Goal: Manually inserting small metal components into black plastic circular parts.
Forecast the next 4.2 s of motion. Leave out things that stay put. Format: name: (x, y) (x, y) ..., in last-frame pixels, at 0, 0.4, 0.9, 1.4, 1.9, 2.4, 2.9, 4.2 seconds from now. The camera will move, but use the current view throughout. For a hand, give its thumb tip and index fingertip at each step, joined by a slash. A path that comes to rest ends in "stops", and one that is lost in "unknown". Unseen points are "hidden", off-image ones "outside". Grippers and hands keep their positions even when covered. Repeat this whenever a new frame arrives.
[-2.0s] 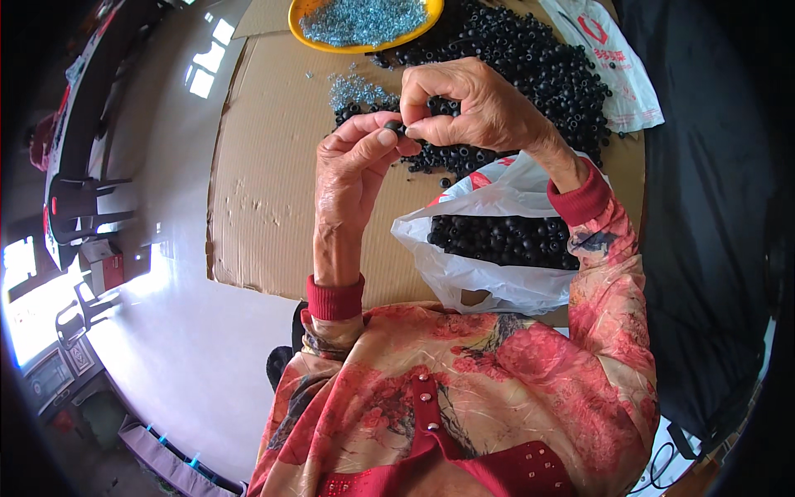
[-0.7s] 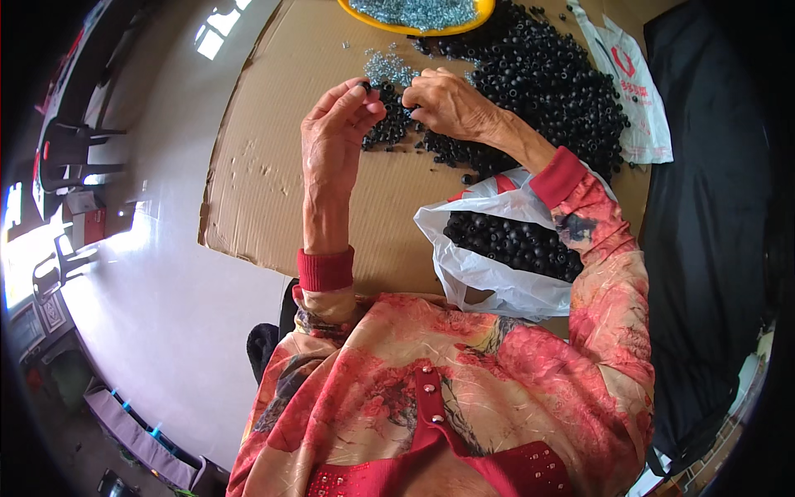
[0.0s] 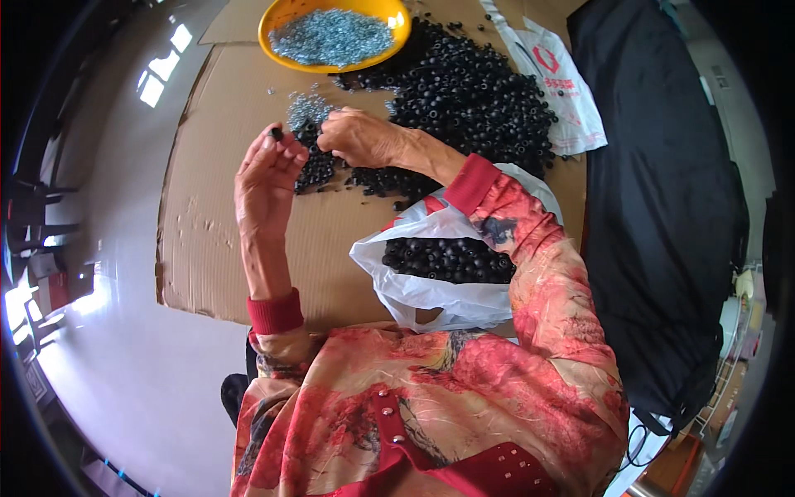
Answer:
black plastic circular part: (277, 133) (302, 125) (296, 123) (332, 124) (332, 128) (279, 121) (294, 118) (353, 126)
left hand: (266, 142)/(277, 126) (290, 132)/(300, 119) (285, 130)/(299, 113) (319, 133)/(332, 113) (321, 134)/(334, 114) (265, 133)/(281, 110) (281, 127)/(295, 110) (332, 132)/(357, 107)
right hand: (345, 147)/(341, 144) (359, 144)/(350, 142) (359, 149)/(357, 149) (339, 121)/(331, 110) (341, 131)/(335, 124) (382, 124)/(378, 123) (372, 144)/(368, 141) (384, 113)/(369, 102)

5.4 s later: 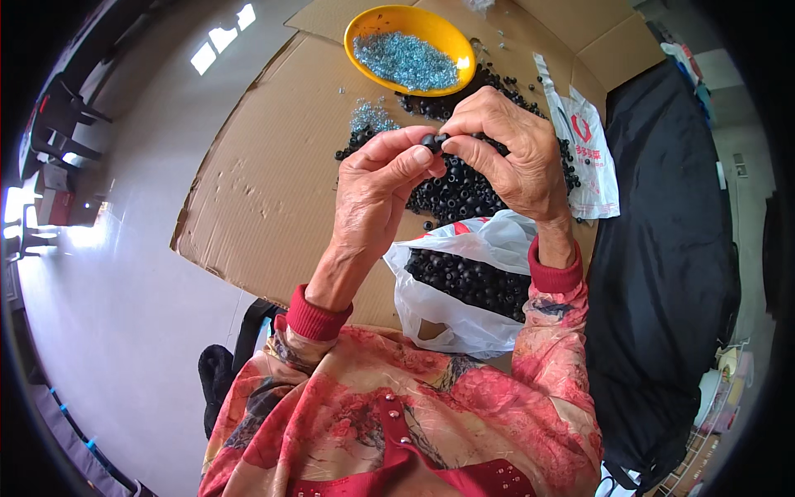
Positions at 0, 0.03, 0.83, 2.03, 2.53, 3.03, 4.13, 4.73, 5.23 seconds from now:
black plastic circular part: (430, 143) (430, 144) (440, 142) (441, 148) (444, 153) (468, 144) (480, 157) (489, 158) (492, 162)
left hand: (419, 149)/(429, 133) (419, 148)/(430, 133) (422, 145)/(438, 133) (424, 144)/(433, 126) (427, 149)/(436, 131) (443, 144)/(456, 115) (468, 148)/(481, 134) (476, 147)/(495, 156) (478, 144)/(492, 161)
right hand: (448, 143)/(455, 129) (447, 144)/(455, 130) (452, 129)/(456, 127) (445, 164)/(457, 137) (455, 168)/(464, 151) (474, 163)/(486, 134) (484, 169)/(499, 148) (487, 175)/(508, 144) (490, 180)/(504, 158)

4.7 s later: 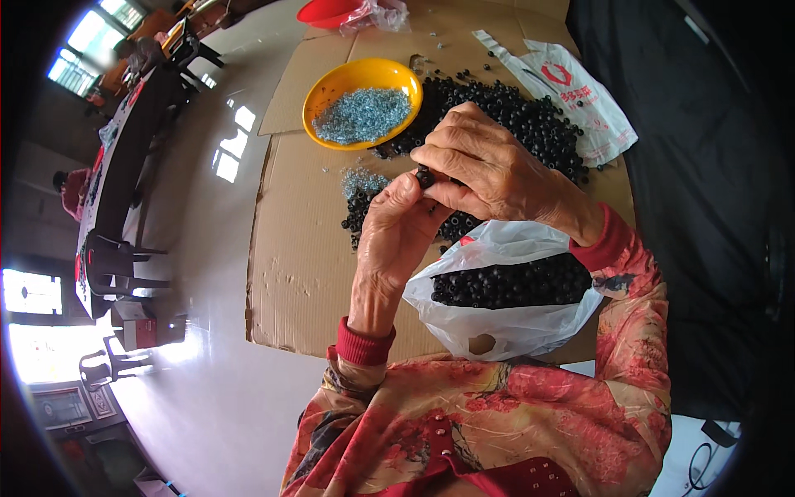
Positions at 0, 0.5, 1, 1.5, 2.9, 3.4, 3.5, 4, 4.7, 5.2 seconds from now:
black plastic circular part: hidden hidden hidden hidden hidden (418, 180) (415, 169) (390, 185) (334, 196) (355, 193)
left hand: (407, 176)/(433, 170) (404, 174)/(429, 178) (420, 176)/(440, 175) (409, 185)/(429, 178) (459, 277)/(438, 236) (432, 234)/(435, 225) (395, 208)/(400, 207) (377, 192)/(396, 188) (325, 204)/(335, 198) (344, 200)/(355, 197)
right hand: (434, 191)/(423, 159) (432, 197)/(428, 173) (443, 194)/(438, 166) (433, 204)/(427, 168) (440, 183)/(437, 175) (425, 186)/(423, 181) (419, 177)/(412, 172) (396, 188)/(388, 179) (414, 164)/(412, 162) (424, 172)/(423, 176)

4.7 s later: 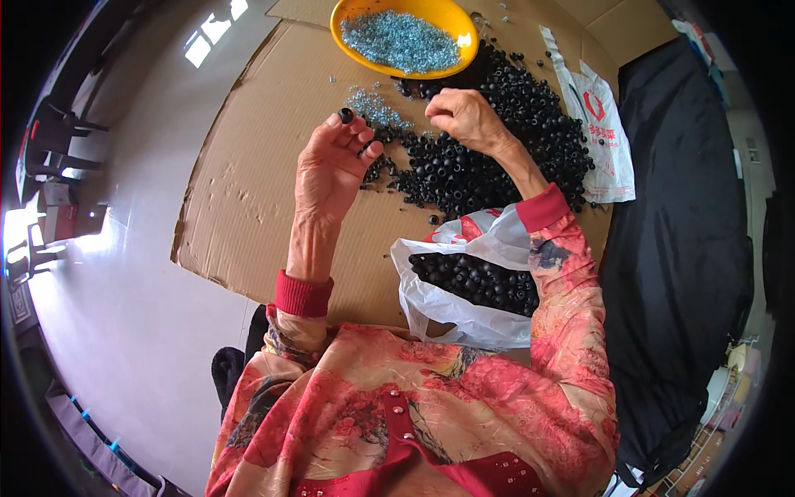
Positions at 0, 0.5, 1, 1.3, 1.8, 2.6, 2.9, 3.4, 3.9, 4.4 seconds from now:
black plastic circular part: (345, 116) (368, 122) (368, 123) (372, 122) (376, 117) (395, 131) (368, 119) (341, 117) (349, 119) (366, 120)
left hand: (330, 121)/(346, 119) (353, 125)/(366, 126) (355, 125)/(367, 125) (357, 124)/(369, 125) (362, 120)/(379, 122) (381, 133)/(397, 129) (358, 124)/(380, 121) (322, 121)/(341, 120) (335, 123)/(350, 119) (349, 122)/(367, 116)
right hand: (436, 117)/(433, 114) (436, 128)/(432, 131) (439, 109)/(437, 108) (430, 115)/(429, 111) (427, 112)/(431, 110) (403, 135)/(406, 127) (377, 130)/(369, 116) (421, 136)/(420, 132) (407, 137)/(412, 140) (418, 129)/(415, 119)

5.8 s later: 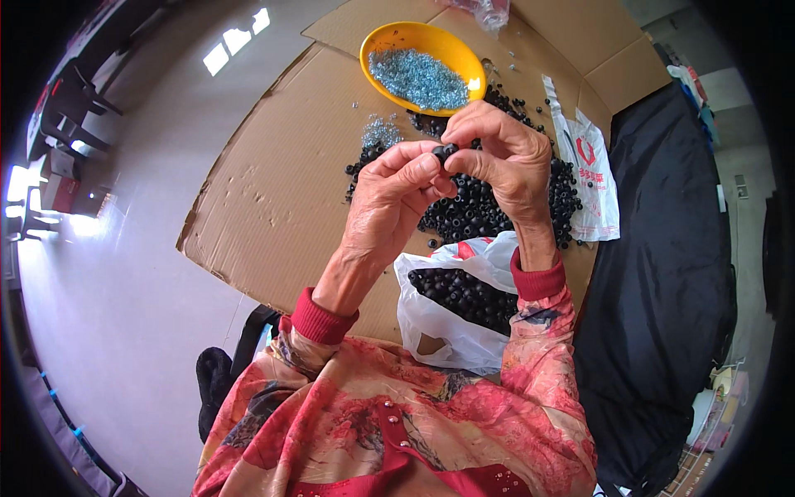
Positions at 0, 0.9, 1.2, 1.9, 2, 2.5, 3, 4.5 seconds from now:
black plastic circular part: (441, 154) (445, 155) (447, 155) (453, 148) (453, 149) (466, 154) (477, 153) hidden
left hand: (424, 157)/(439, 150) (424, 156)/(441, 147) (429, 155)/(443, 147) (433, 152)/(447, 143) (435, 151)/(448, 143) (446, 155)/(460, 153) (427, 145)/(446, 144) (408, 187)/(411, 182)
right hand: (450, 162)/(455, 143) (460, 150)/(464, 136) (465, 150)/(469, 136) (459, 164)/(467, 133) (462, 163)/(471, 133) (469, 166)/(484, 144) (483, 164)/(493, 149) (437, 145)/(439, 145)

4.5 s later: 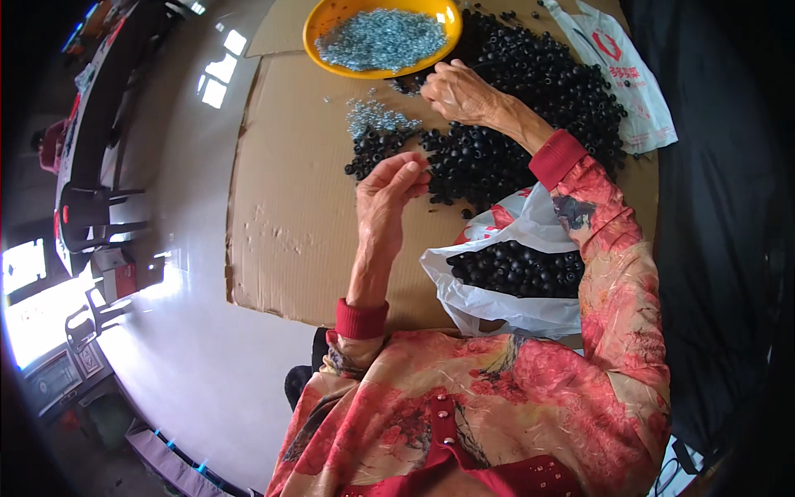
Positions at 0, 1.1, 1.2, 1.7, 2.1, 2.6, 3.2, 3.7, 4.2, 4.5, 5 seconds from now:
black plastic circular part: hidden (419, 133) (406, 133) (386, 143) (380, 148) (364, 145) (378, 141) (390, 158) (349, 152) (333, 143) (330, 138)
left hand: (413, 165)/(417, 156) (407, 143)/(407, 128) (397, 143)/(403, 128) (369, 146)/(393, 140) (371, 148)/(395, 133) (349, 154)/(360, 150) (365, 150)/(376, 144) (374, 167)/(384, 152) (336, 161)/(350, 147) (319, 155)/(333, 145) (315, 152)/(328, 143)
right hand: (434, 99)/(437, 98) (430, 135)/(416, 127) (417, 137)/(405, 130) (400, 148)/(385, 134) (393, 155)/(381, 133) (424, 117)/(424, 113) (426, 118)/(429, 112) (398, 158)/(404, 155) (364, 145)/(364, 129) (436, 120)/(432, 116) (426, 125)/(424, 123)

